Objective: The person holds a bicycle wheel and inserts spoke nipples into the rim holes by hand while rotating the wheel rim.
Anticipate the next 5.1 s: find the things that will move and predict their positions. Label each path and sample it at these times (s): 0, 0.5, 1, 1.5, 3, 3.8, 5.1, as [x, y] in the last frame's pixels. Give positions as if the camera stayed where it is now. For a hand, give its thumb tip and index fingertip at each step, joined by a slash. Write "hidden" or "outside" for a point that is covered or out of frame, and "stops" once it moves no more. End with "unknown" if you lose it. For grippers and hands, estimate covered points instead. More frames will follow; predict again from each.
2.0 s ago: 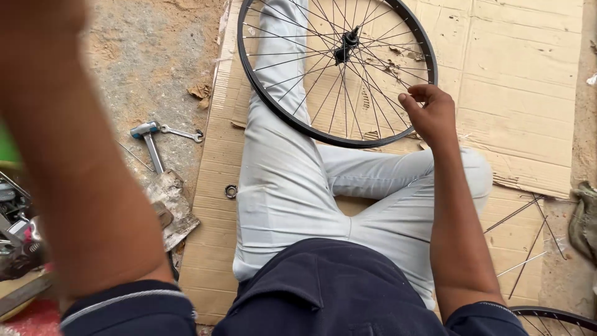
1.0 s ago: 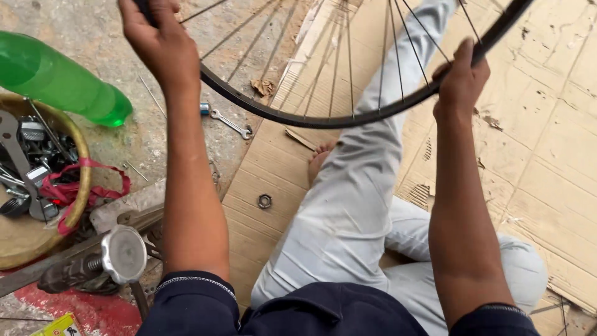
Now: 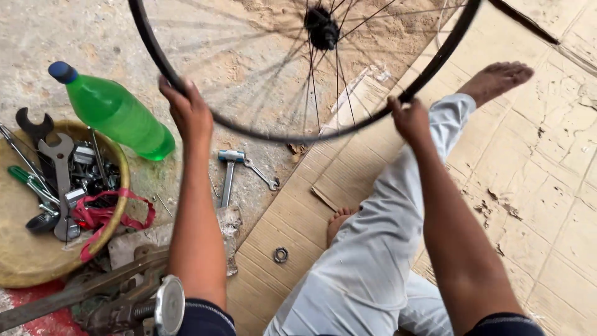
black spoked bicycle wheel: [317, 28] [323, 97] [309, 59] [307, 41] outside outside outside
left hand: [187, 88]/[168, 81] [214, 106]/[208, 102] [197, 100]/[183, 88] [191, 90]/[175, 78] outside outside outside
right hand: [399, 93]/[405, 105] [402, 119]/[395, 118] [421, 89]/[410, 95] [412, 89]/[406, 97] outside outside outside

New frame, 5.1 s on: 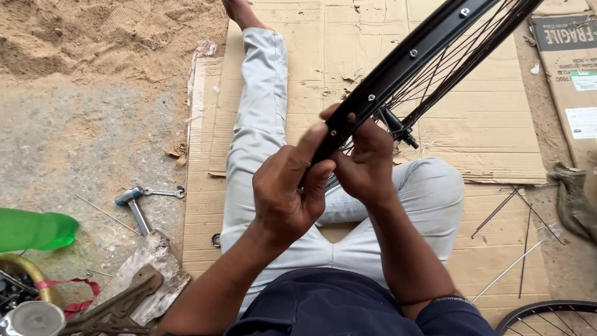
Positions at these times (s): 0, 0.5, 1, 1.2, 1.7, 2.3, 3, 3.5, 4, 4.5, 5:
black spoked bicycle wheel: [401, 107] [400, 103] [401, 107] [392, 98] [398, 96] [423, 102] [411, 114] [413, 117] [419, 113] [442, 107] [450, 99]
small round metal spoke key: hidden hidden [355, 147] [350, 129] [347, 129] [359, 127] [333, 123] [314, 128] [326, 125] [375, 117] [374, 128]
left hand: [335, 165]/[321, 128] [350, 168]/[315, 123] [330, 171]/[330, 140] [326, 157]/[327, 128] [326, 156]/[326, 126] [334, 168]/[332, 134] [315, 152]/[316, 126] [300, 148]/[303, 123] [304, 145]/[307, 119] [343, 162]/[343, 131] [356, 173]/[361, 141]
right hand: [321, 137]/[324, 113] [354, 158]/[362, 122] [351, 153]/[359, 133] [363, 129]/[349, 132] [335, 138]/[345, 120] [354, 134]/[368, 117] [340, 128]/[337, 109] [305, 127]/[305, 103] [308, 124]/[316, 95] [368, 126]/[372, 107] [374, 139]/[377, 125]

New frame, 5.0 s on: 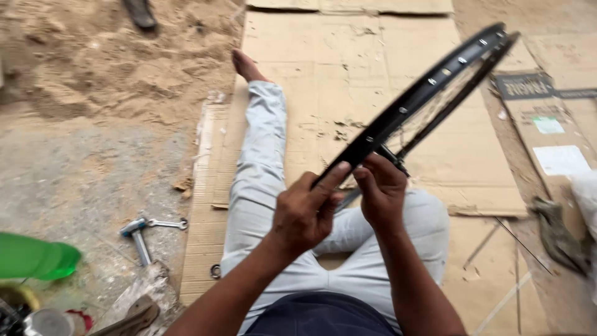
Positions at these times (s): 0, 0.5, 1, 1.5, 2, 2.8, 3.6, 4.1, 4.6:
black spoked bicycle wheel: [410, 126] [360, 146] [358, 147] [359, 149] [362, 141] [373, 132] [385, 130] stops
small round metal spoke key: [356, 154] [356, 163] [356, 171] [356, 172] [385, 162] [332, 166] hidden hidden hidden
left hand: [343, 191]/[344, 162] [339, 193]/[332, 161] [339, 195]/[334, 164] [339, 194]/[334, 162] [323, 189]/[314, 158] [325, 177]/[321, 150] [336, 186]/[335, 157] stops
right hand: [359, 165]/[360, 153] [357, 164]/[357, 154] [335, 162]/[341, 149] [343, 165]/[346, 160] [372, 166]/[385, 154] [321, 163]/[323, 148] [349, 156]/[346, 144] [350, 154]/[352, 148] [349, 156]/[339, 151]

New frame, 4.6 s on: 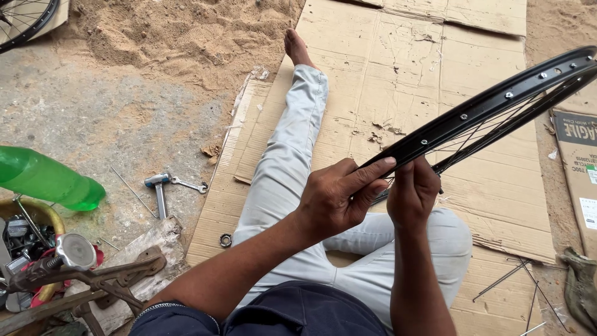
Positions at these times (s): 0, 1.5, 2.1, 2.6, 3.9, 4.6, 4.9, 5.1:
black spoked bicycle wheel: [452, 135] [454, 140] [445, 139] [453, 142] [457, 145] [460, 144] stops
small round metal spoke key: hidden [414, 172] [394, 174] [418, 174] hidden [402, 180] stops
left hand: [384, 186]/[390, 157] [392, 187]/[400, 159] [380, 182]/[385, 155] [402, 187]/[411, 155] [388, 191]/[397, 158] [381, 196]/[392, 166] [386, 193]/[397, 164] [387, 193]/[397, 160]
right hand: [399, 159]/[389, 152] [410, 171]/[416, 156] [375, 174]/[389, 156] [419, 178]/[432, 162] [382, 152]/[395, 133] [405, 185]/[419, 170] [416, 173]/[405, 168] [388, 166]/[401, 154]

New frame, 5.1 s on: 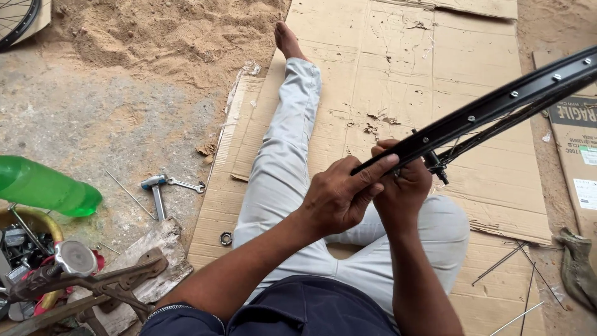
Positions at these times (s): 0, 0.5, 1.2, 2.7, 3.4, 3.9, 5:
black spoked bicycle wheel: [457, 138] [446, 129] [445, 130] [454, 127] [444, 130] [449, 126] [445, 125]
small round metal spoke key: [396, 173] [381, 161] hidden hidden [383, 158] [393, 155] hidden
left hand: [381, 186]/[391, 154] [370, 177]/[377, 146] [371, 177]/[373, 144] [395, 164]/[401, 133] [369, 172]/[376, 142] [377, 172]/[382, 142] [368, 162]/[371, 133]
right hand: [382, 159]/[395, 147] [365, 162]/[376, 143] [386, 166]/[383, 160] [393, 159]/[402, 141] [394, 155]/[383, 151] [374, 155]/[387, 137] [395, 134]/[376, 128]

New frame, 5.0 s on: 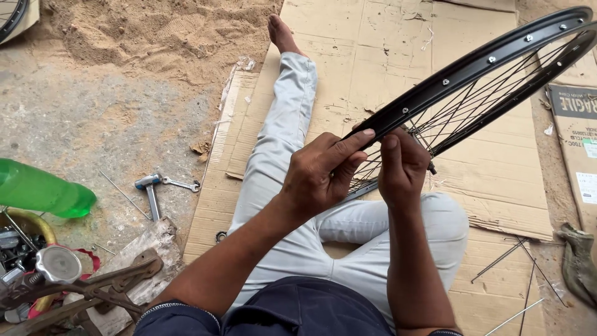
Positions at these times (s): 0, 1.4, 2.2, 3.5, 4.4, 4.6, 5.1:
black spoked bicycle wheel: [443, 119] [442, 123] [440, 119] [454, 123] [436, 124] [438, 124] [445, 132]
small round metal spoke key: hidden [386, 153] [380, 151] [387, 159] [380, 136] stops
left hand: [366, 157]/[369, 128] [378, 161]/[383, 132] [360, 169]/[366, 136] [370, 172]/[379, 142] [366, 163]/[372, 124] [366, 164]/[372, 128] [357, 157]/[368, 124]
right hand: [394, 129]/[374, 124] [370, 162]/[381, 138] [396, 145]/[382, 141] [395, 157]/[403, 126] [383, 140]/[384, 114] [395, 130]/[374, 117] [374, 147]/[385, 123]

